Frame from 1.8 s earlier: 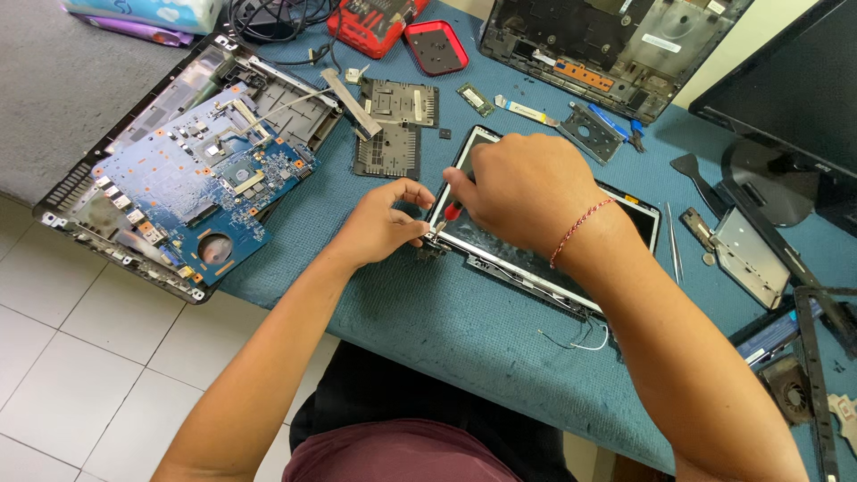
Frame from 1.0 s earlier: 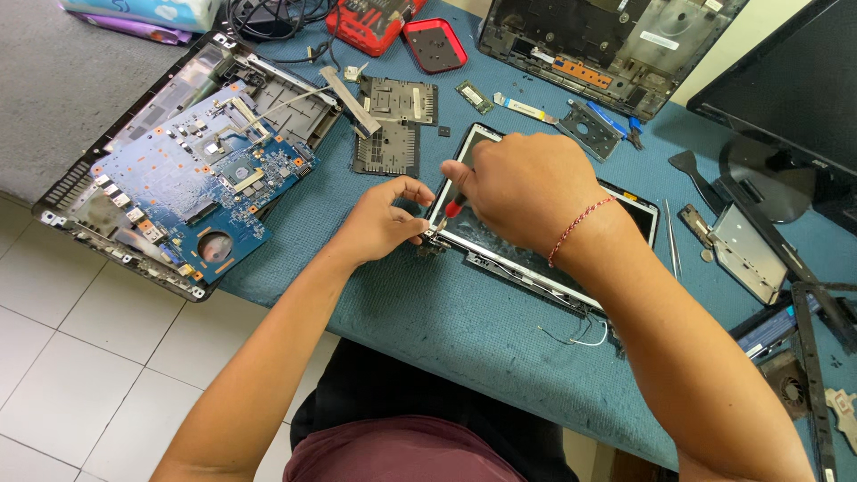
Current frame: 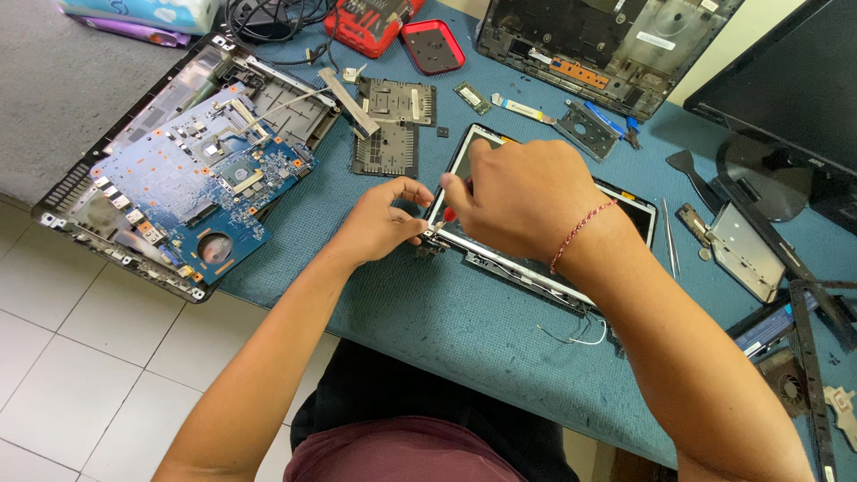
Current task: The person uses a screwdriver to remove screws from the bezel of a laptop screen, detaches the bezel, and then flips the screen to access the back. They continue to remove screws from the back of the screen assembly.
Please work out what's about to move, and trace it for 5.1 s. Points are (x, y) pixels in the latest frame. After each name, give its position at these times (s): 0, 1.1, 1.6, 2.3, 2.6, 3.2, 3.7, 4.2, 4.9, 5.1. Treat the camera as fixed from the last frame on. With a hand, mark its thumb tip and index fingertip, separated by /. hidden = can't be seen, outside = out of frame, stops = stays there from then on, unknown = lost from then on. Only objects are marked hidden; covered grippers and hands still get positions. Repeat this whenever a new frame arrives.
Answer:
right hand: (449, 174)/(481, 180) (450, 172)/(481, 206) (447, 168)/(465, 175) (455, 165)/(483, 182) (453, 194)/(474, 171) (432, 191)/(463, 178) (454, 168)/(482, 179) (456, 186)/(479, 174) (454, 181)/(470, 178) (451, 169)/(467, 182)

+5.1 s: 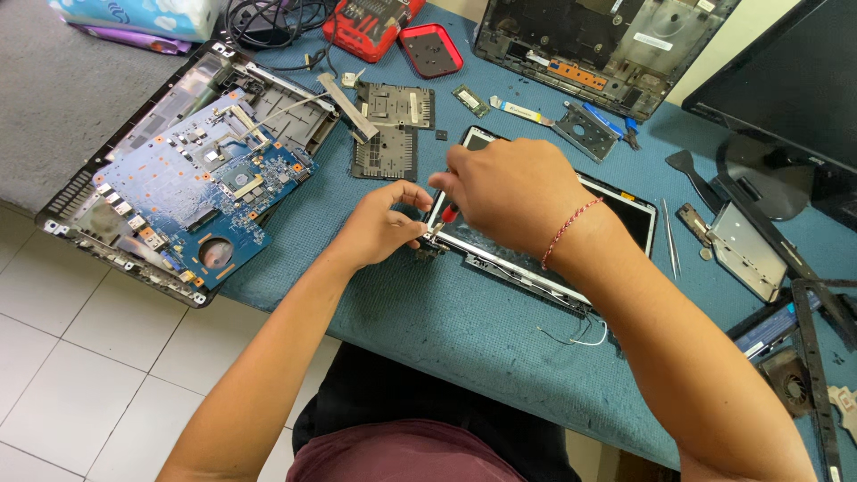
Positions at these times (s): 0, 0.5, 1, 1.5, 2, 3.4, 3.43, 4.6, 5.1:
red and black screwdriver: (450, 213) (470, 207) (591, 200) (601, 203) (597, 200) (586, 217) (591, 215) (735, 308) (708, 300)
left hand: (419, 229)/(427, 203) (416, 221)/(426, 198) (486, 189)/(491, 165) (539, 173)/(546, 175) (530, 169)/(535, 163) (543, 191)/(542, 165) (546, 194)/(545, 165) (595, 317)/(619, 318) (591, 318)/(615, 319)
right hand: (449, 172)/(466, 184) (480, 176)/(495, 185) (632, 212)/(624, 192) (637, 218)/(631, 200) (630, 218)/(625, 201) (627, 221)/(620, 216) (637, 219)/(628, 214) (778, 314)/(776, 284) (730, 305)/(734, 275)

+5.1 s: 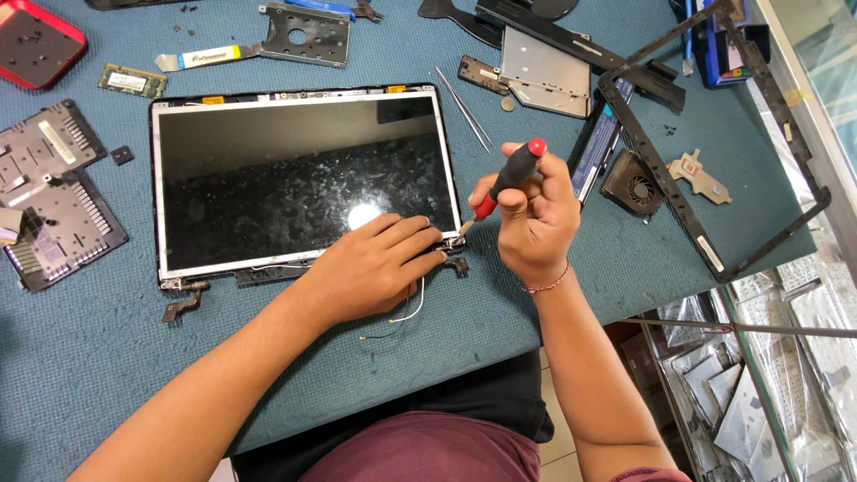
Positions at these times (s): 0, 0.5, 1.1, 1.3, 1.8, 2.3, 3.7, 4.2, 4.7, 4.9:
red and black screwdriver: (490, 201) (480, 203) (512, 220) (488, 221) (495, 212) (496, 218) (484, 213) (481, 222) (474, 214) (485, 222)
left hand: (417, 267)/(438, 254) (406, 287)/(443, 259) (539, 207)/(530, 211) (492, 206)/(529, 208) (513, 231)/(518, 184) (520, 244)/(520, 198) (513, 231)/(527, 193) (480, 205)/(517, 211) (511, 237)/(509, 192) (497, 223)/(517, 207)
right hand: (507, 200)/(505, 152) (477, 219)/(494, 169) (489, 213)/(500, 205) (488, 232)/(493, 208) (473, 220)/(488, 224) (480, 221)/(487, 225) (473, 229)/(487, 231) (471, 233)/(475, 217) (465, 227)/(485, 228) (467, 228)/(477, 186)

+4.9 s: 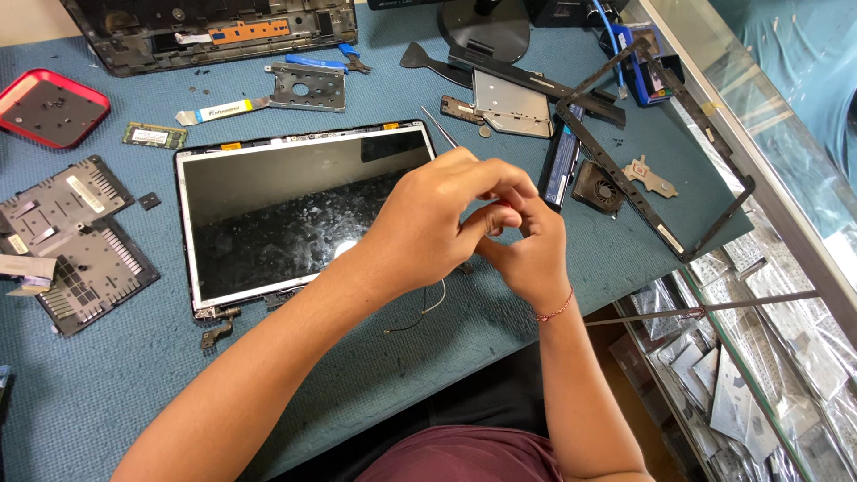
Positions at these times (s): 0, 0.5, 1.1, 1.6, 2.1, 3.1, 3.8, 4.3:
red and black screwdriver: (495, 218) (491, 208) (495, 218) (501, 214) (496, 215) (524, 129) (435, 113) (429, 113)
laptop screen assembly with hinges: (313, 214) (313, 214) (313, 214) (313, 214) (313, 214) (313, 214) (328, 208) (336, 215)
left hand: (511, 212)/(528, 195) (520, 212)/(524, 182) (477, 207)/(525, 208) (510, 212)/(523, 188) (472, 208)/(515, 207) (319, 146)/(315, 113) (205, 193)/(187, 170) (203, 196)/(173, 171)
right hand: (474, 232)/(480, 194) (477, 230)/(481, 226) (481, 235)/(486, 216) (471, 227)/(501, 225) (481, 233)/(485, 229) (488, 134)/(516, 134) (428, 127)/(427, 123) (420, 136)/(423, 123)

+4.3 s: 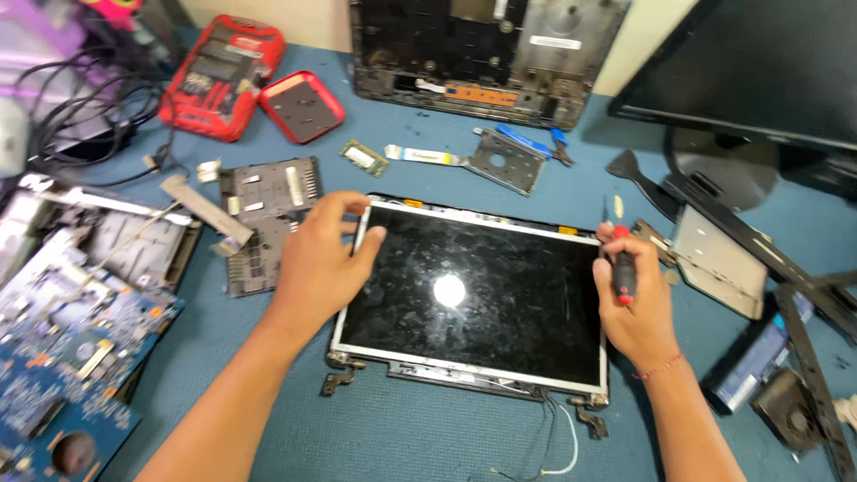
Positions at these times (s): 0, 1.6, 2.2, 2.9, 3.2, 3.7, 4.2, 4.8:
red and black screwdriver: (621, 244) (669, 241) (583, 270) (535, 284) (539, 279) (611, 252) (671, 269) (728, 376)
laptop screen assembly with hinges: (475, 297) (454, 284) (478, 305) (468, 303) (465, 303) (474, 304) stops
left hand: (376, 235)/(364, 205) (375, 216)/(365, 184) (430, 261)/(421, 221) (430, 271)/(431, 232) (424, 267)/(423, 228) (416, 262)/(418, 223) (429, 266)/(433, 231) (580, 370)/(599, 349)
right hand: (599, 261)/(609, 250) (636, 271)/(635, 246) (586, 297)/(556, 289) (547, 303)/(525, 299) (555, 297)/(533, 294) (594, 301)/(584, 263) (653, 294)/(664, 252) (730, 386)/(730, 354)

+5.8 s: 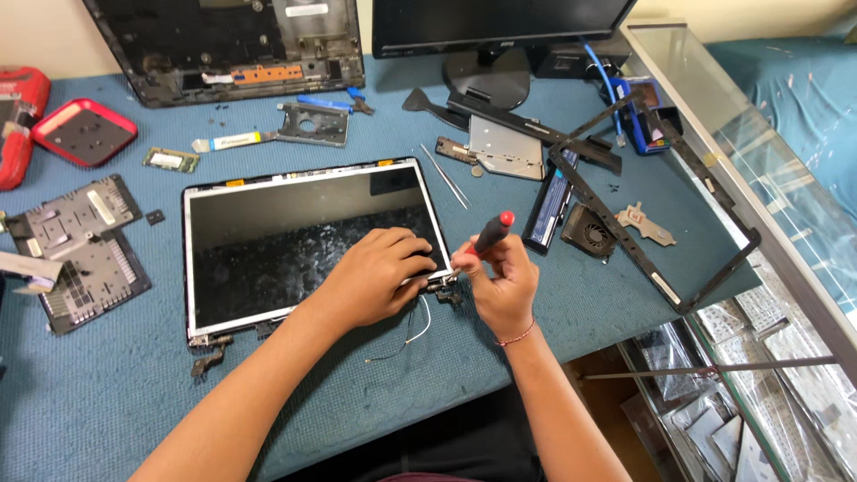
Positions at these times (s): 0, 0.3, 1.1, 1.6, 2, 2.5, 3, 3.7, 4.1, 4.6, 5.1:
left hand: (425, 283)/(428, 268) (427, 278)/(433, 264) (491, 253)/(506, 244) (501, 243)/(467, 237) (480, 236)/(514, 215) (507, 254)/(472, 244) (484, 237)/(519, 227) (477, 237)/(514, 192) (517, 257)/(502, 235) (487, 234)/(517, 212) (473, 237)/(468, 210)
right hand: (460, 254)/(474, 241) (451, 263)/(477, 253) (464, 265)/(461, 275) (446, 253)/(460, 251) (467, 256)/(461, 246) (449, 263)/(463, 254) (465, 258)/(463, 221) (466, 258)/(459, 236) (456, 280)/(469, 256) (472, 259)/(465, 243) (461, 264)/(462, 254)

